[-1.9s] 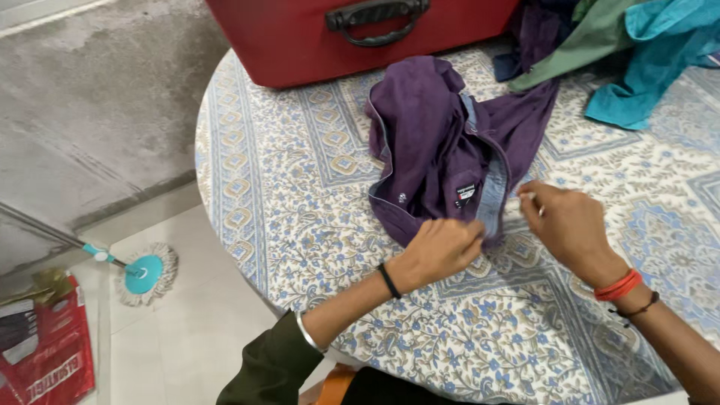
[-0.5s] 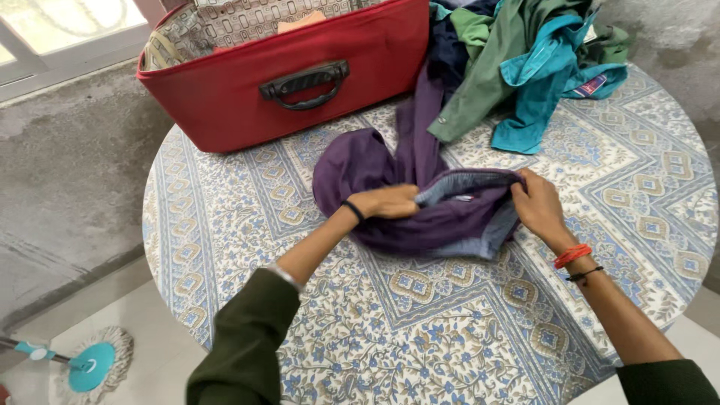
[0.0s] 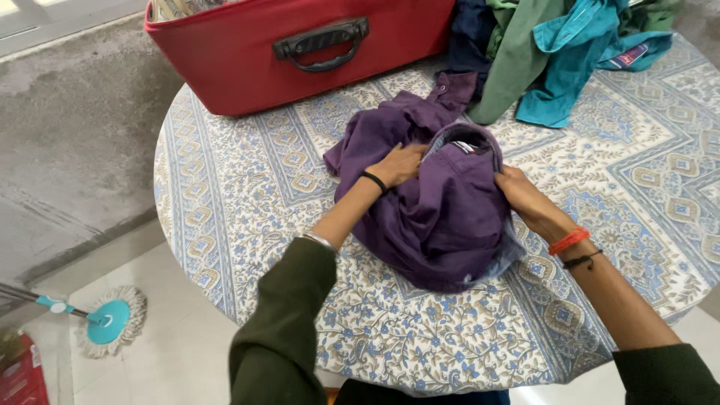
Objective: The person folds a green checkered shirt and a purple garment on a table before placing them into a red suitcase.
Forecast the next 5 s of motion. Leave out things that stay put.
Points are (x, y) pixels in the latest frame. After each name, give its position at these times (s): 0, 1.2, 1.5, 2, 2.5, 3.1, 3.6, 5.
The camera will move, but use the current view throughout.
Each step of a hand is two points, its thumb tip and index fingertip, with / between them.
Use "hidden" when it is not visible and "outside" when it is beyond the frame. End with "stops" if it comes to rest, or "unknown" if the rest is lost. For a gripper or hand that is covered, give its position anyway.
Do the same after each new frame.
purple shirt: (428, 197) (434, 117) (423, 151) (480, 216) (468, 218) (468, 221) (455, 244) (457, 233)
left hand: (430, 169)/(435, 151) (340, 65)/(340, 72) (392, 144)/(384, 143) (339, 105)/(340, 110) (342, 83)/(345, 85) (330, 114)/(318, 124) (444, 160)/(431, 164) (448, 157)/(444, 158)
right hand: (491, 173)/(478, 174) (548, 30)/(557, 8) (450, 138)/(459, 123) (541, 88)/(544, 80) (541, 65)/(547, 73) (563, 79)/(572, 74) (464, 161)/(464, 163) (461, 169)/(459, 160)

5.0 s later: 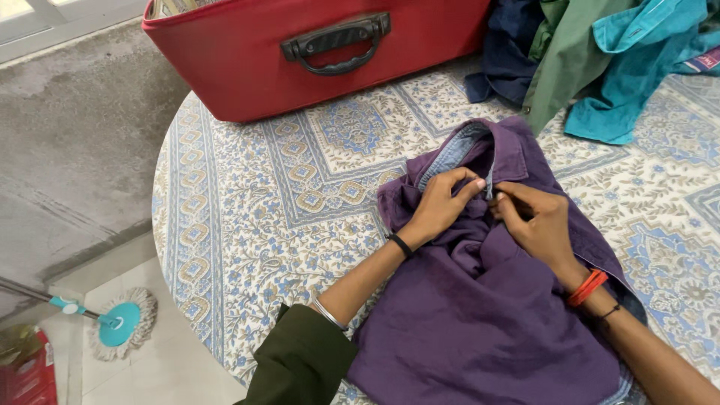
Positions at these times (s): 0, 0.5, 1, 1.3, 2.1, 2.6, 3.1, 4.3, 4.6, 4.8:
purple shirt: (489, 276) (490, 277) (487, 273) (488, 269) (486, 272) (489, 284) (493, 292) (489, 267) (477, 273) (472, 273)
left hand: (483, 183)/(478, 182) (491, 198)/(480, 191) (483, 197)/(478, 187) (485, 195)/(478, 189) (476, 197)/(476, 182) (475, 189)/(464, 178) (443, 137)/(442, 143) (445, 142)/(441, 129) (484, 207)/(478, 209) (483, 207)/(477, 202)
right hand: (499, 199)/(497, 186) (493, 203)/(494, 201) (493, 205)/(495, 202) (494, 202)/(494, 201) (492, 207)/(492, 204) (503, 209)/(504, 195) (525, 212)/(528, 199) (506, 152)/(510, 158) (494, 192)/(492, 197) (503, 199)/(509, 197)

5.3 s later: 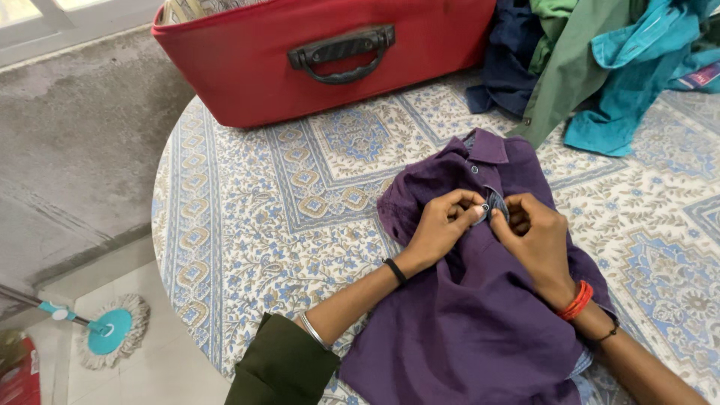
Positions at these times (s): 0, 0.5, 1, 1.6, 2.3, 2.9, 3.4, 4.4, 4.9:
purple shirt: (472, 276) (467, 275) (471, 273) (469, 275) (470, 277) (472, 277) (470, 277) (484, 287) (483, 252)
left hand: (481, 212)/(483, 204) (479, 213)/(476, 213) (478, 211)/(474, 212) (478, 218)/(481, 213) (478, 216)/(472, 218) (481, 216)/(481, 210) (478, 217)/(473, 211) (469, 213)/(461, 195) (480, 208)/(461, 201)
right hand: (494, 212)/(503, 207) (490, 212)/(493, 204) (501, 214)/(492, 208) (489, 223)/(493, 217) (486, 221)/(493, 211) (490, 218)/(496, 208) (486, 223)/(485, 207) (532, 170)/(540, 165) (554, 30)/(557, 22)

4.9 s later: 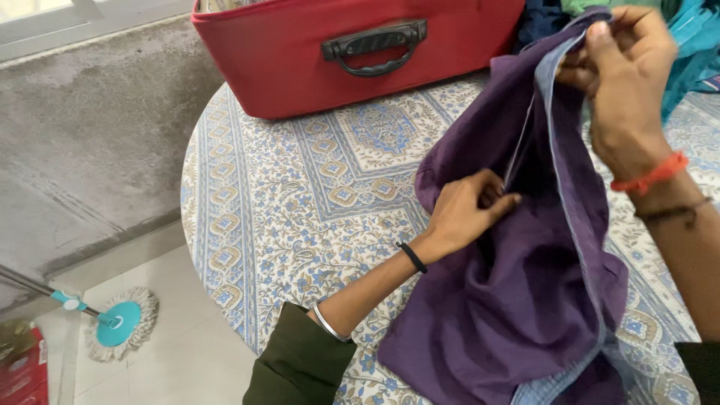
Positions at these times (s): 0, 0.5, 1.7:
purple shirt: (518, 236) (496, 254) (557, 231)
left hand: (515, 194)/(494, 189) (453, 211)/(462, 212) (547, 187)/(534, 193)
right hand: (603, 24)/(607, 16) (531, 204)/(568, 184) (608, 239)/(611, 203)

